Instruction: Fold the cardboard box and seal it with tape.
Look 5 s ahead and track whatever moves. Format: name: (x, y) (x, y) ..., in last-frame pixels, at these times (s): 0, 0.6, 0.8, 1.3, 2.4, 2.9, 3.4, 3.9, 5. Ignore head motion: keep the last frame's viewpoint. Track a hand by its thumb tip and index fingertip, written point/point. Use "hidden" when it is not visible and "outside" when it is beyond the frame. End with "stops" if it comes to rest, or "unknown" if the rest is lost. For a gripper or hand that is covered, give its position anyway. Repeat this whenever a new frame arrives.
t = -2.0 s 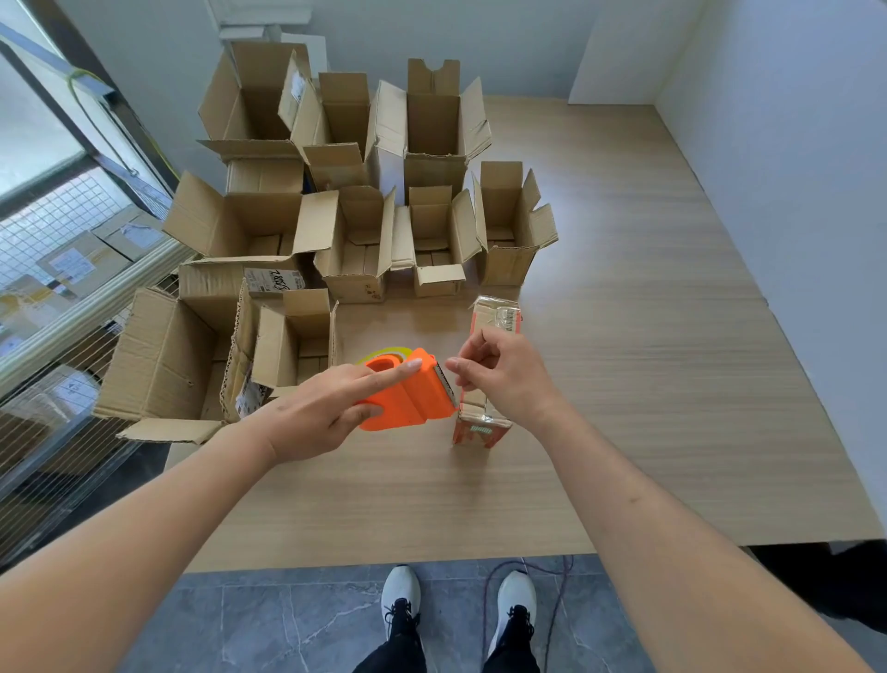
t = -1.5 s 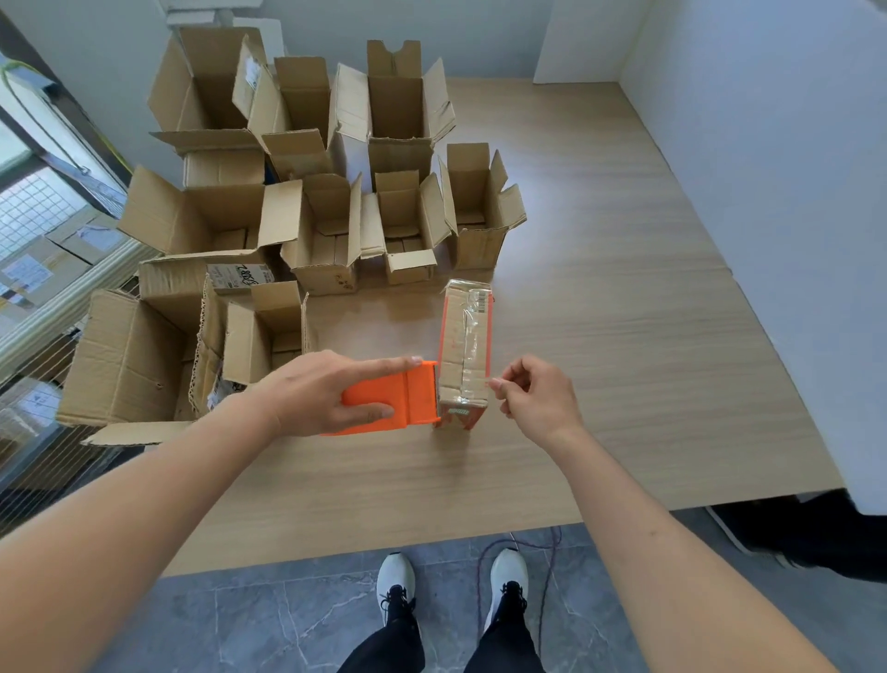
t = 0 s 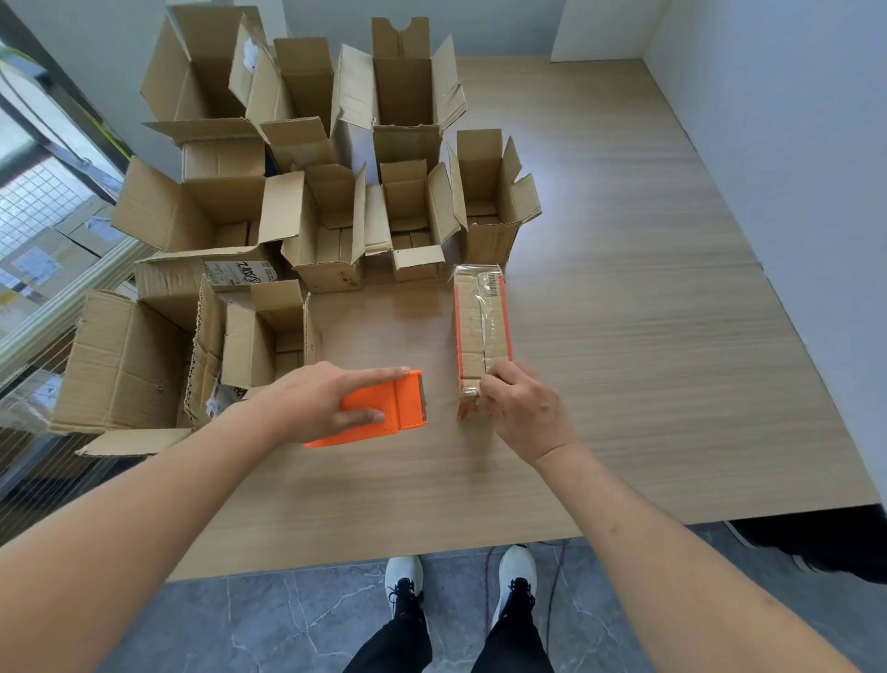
orange tape dispenser: (374, 408) (415, 414) (412, 412) (365, 406) (385, 412) (378, 419) stops
cardboard box with red printing: (481, 337) (487, 333) (487, 333) (486, 331) (483, 328) (483, 333) (484, 334) (484, 334) (520, 359)
left hand: (383, 411)/(405, 360) (443, 399)/(444, 367) (446, 396)/(444, 363) (445, 388)/(446, 381) (391, 440)/(411, 371) (424, 399)/(418, 367) (469, 405)/(474, 384) (475, 407)/(480, 383) (476, 358)/(494, 330)
right hand: (494, 395)/(496, 401) (461, 402)/(477, 386) (459, 394)/(473, 381) (459, 388)/(471, 376) (456, 399)/(474, 382) (472, 410)/(474, 387) (499, 403)/(485, 395) (512, 398)/(512, 387) (580, 382)/(572, 349)

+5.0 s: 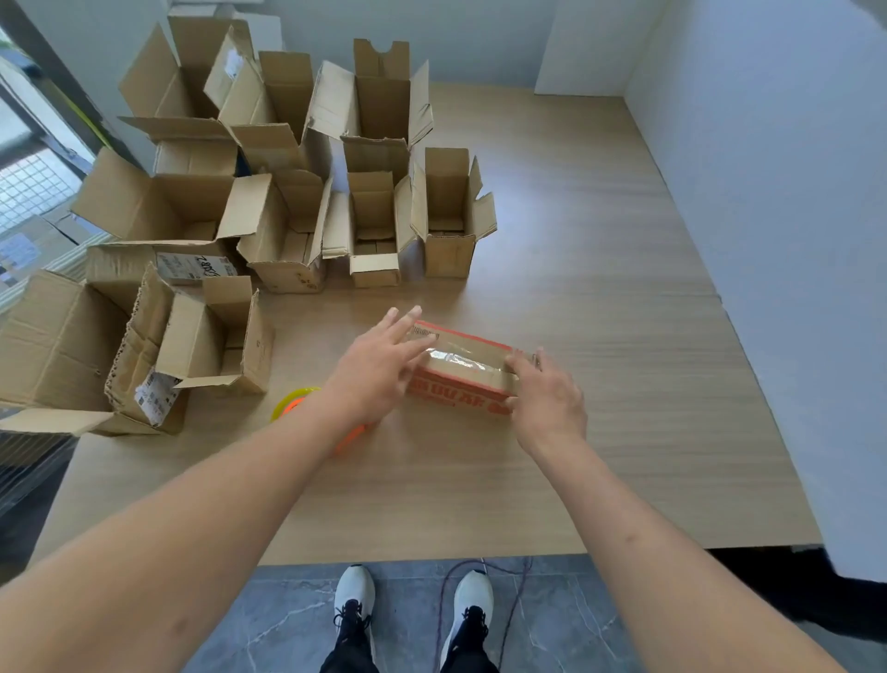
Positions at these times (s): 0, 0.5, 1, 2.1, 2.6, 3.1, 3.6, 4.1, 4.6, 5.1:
cardboard box with red printing: (463, 369) (472, 359) (452, 351) (460, 356) (464, 356) (474, 350) (571, 347) (680, 366) (683, 327) (673, 270)
left hand: (412, 363)/(433, 337) (440, 401)/(447, 377) (463, 422)/(462, 402) (442, 420)/(466, 396) (426, 415)/(459, 356) (413, 362)/(415, 314) (506, 344)/(507, 309) (678, 388)/(654, 361) (685, 305)/(667, 287) (699, 225)/(682, 212)
right hand: (516, 395)/(511, 361) (468, 388)/(482, 352) (484, 400)/(489, 400) (489, 421)/(497, 421) (450, 418)/(498, 395) (446, 379)/(477, 329) (565, 385)/(604, 326) (770, 433)/(794, 364) (752, 342)/(770, 297) (732, 255)/(742, 227)

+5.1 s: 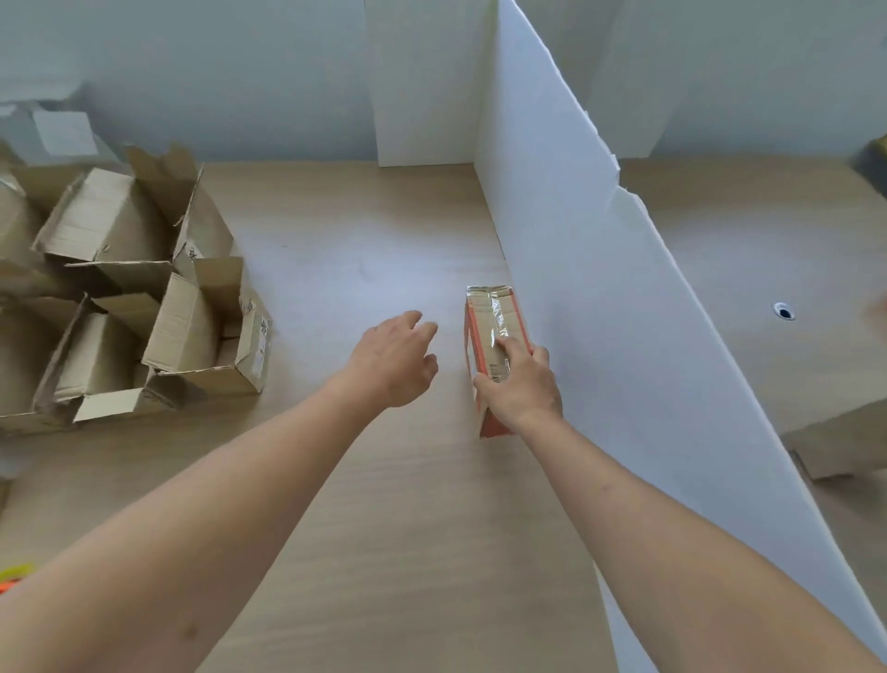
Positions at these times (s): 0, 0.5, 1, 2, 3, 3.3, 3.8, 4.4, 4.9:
cardboard box with red printing: (496, 355) (491, 304) (495, 294) stops
small brown cardboard box: outside outside outside outside outside outside (2, 486) (46, 483) (58, 483)
left hand: (428, 352)/(422, 332) (440, 302)/(435, 286) (435, 301)/(432, 287) (229, 436)/(222, 405) outside outside outside outside outside
right hand: (479, 375)/(498, 339) (474, 307)/(490, 283) (477, 303)/(498, 275) (254, 428)/(261, 393) outside outside outside outside (3, 515)/(38, 432)

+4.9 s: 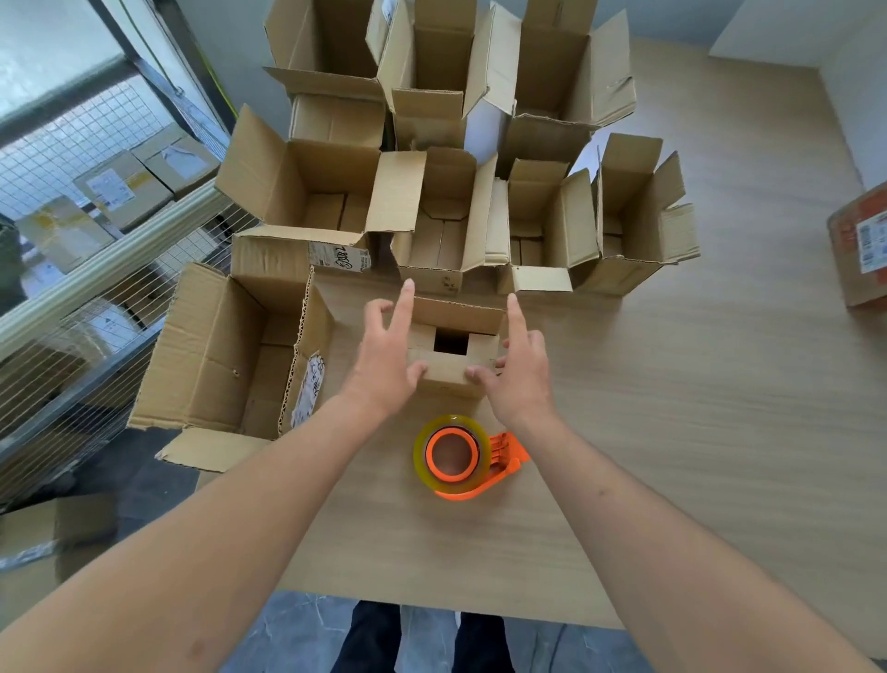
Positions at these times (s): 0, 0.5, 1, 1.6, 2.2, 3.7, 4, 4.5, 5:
orange tape dispenser: (466, 458) (466, 458) (466, 458) (463, 454) (469, 400) (501, 408) (480, 406) (431, 422) (458, 391)
small brown cardboard box: (453, 347) (483, 358) (505, 362) (506, 375) (514, 379) (545, 399) (532, 397) (504, 400) (525, 403)
left hand: (423, 365)/(404, 282) (463, 368)/(458, 362) (491, 393)/(478, 369) (459, 496)/(481, 417) (426, 445)/(447, 371) (508, 422)/(545, 387) (481, 421)/(514, 391) (433, 432)/(472, 390) (475, 391)/(504, 355)
right hand: (471, 369)/(514, 295) (510, 375)/(505, 349) (528, 384)/(531, 348) (527, 391)/(528, 352) (519, 413)/(521, 375) (544, 391)/(531, 386) (539, 392)/(535, 363) (534, 400)/(530, 370) (548, 397)/(553, 410)

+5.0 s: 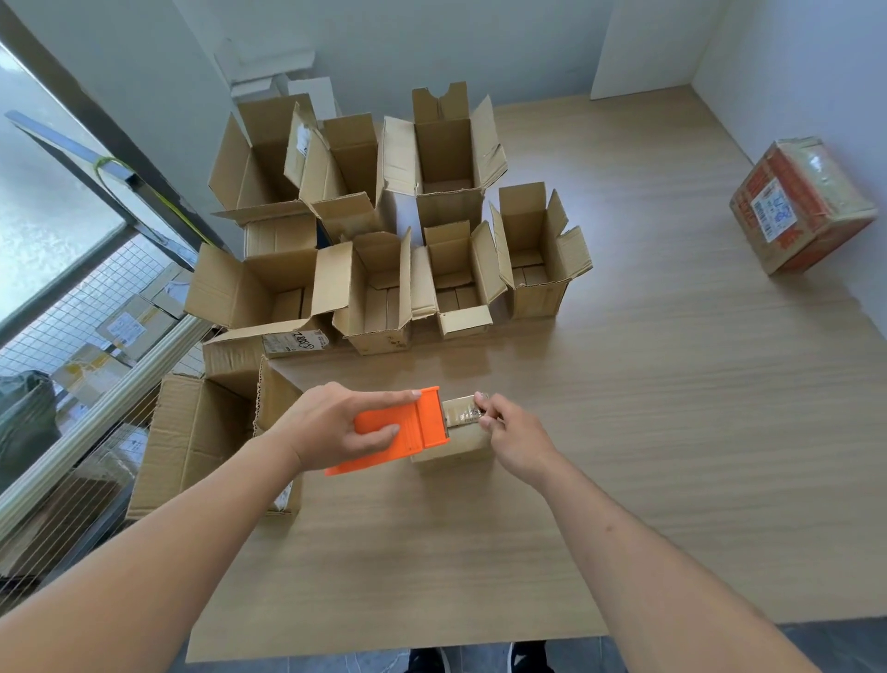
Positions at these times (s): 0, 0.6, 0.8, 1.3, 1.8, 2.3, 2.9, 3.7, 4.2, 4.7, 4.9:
orange tape dispenser: (392, 429) (414, 432) (415, 430) (415, 428) (409, 431) (400, 428) (351, 431) (411, 442) (428, 445) (409, 447) (401, 451)
small brown cardboard box: (459, 427) (477, 423) (477, 423) (477, 423) (469, 423) (462, 428) (453, 425) (513, 435) (510, 425) stops
left hand: (396, 425)/(418, 389) (417, 435)/(436, 402) (416, 433)/(435, 401) (418, 431)/(433, 399) (413, 432)/(429, 401) (415, 423)/(432, 391) (370, 427)/(390, 398) (424, 444)/(443, 412) (438, 444)/(453, 415) (417, 446)/(433, 415) (412, 451)/(428, 421)
right hand: (488, 419)/(490, 428) (516, 410)/(523, 416) (520, 414)/(526, 423) (498, 419)/(520, 417) (475, 422)/(478, 426) (475, 424)/(478, 404) (485, 416)/(490, 396) (544, 426)/(549, 404) (502, 420)/(542, 386) (486, 425)/(527, 386) (480, 430)/(528, 384)

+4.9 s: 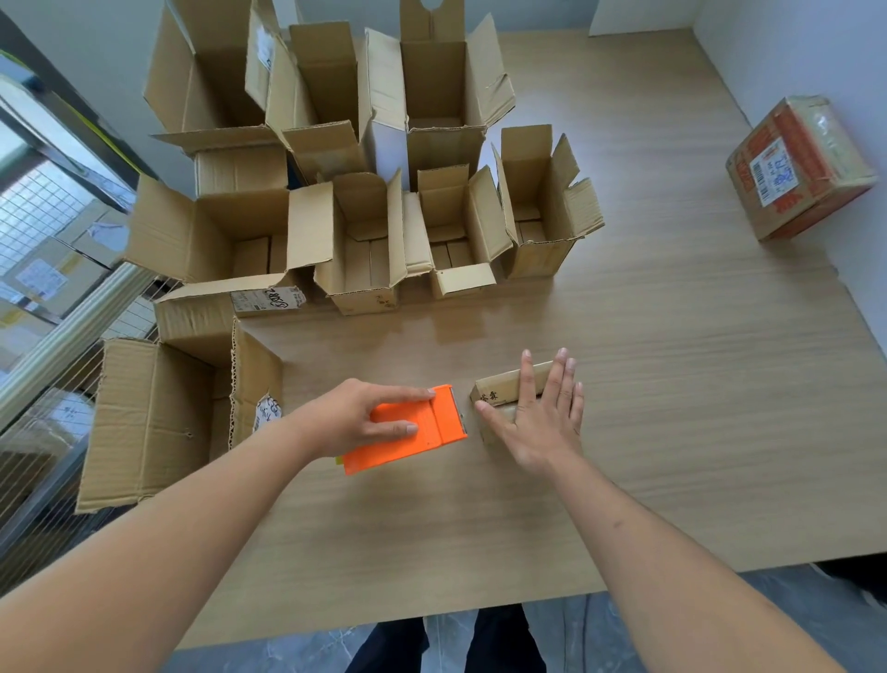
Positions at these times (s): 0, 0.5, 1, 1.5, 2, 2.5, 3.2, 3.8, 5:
orange tape dispenser: (406, 427) (427, 427) (428, 451) (420, 442) (395, 370) (409, 375) (431, 424) (397, 471) (424, 431)
small brown cardboard box: (510, 400) (513, 399) (511, 401) (515, 393) (499, 389) (489, 399) stops
left hand: (414, 425)/(430, 392) (460, 413)/(468, 390) (463, 423)/(463, 406) (429, 442)/(424, 390) (388, 409)/(397, 341) (393, 418)/(397, 340) (413, 449)/(444, 380) (401, 486)/(430, 430) (425, 444)/(456, 401)
right hand: (483, 400)/(532, 351) (479, 407)/(529, 353) (477, 409)/(528, 356) (492, 423)/(514, 357) (486, 438)/(491, 371) (506, 396)/(486, 354) (494, 406)/(488, 399) (543, 450)/(541, 449) (508, 442)/(509, 436)

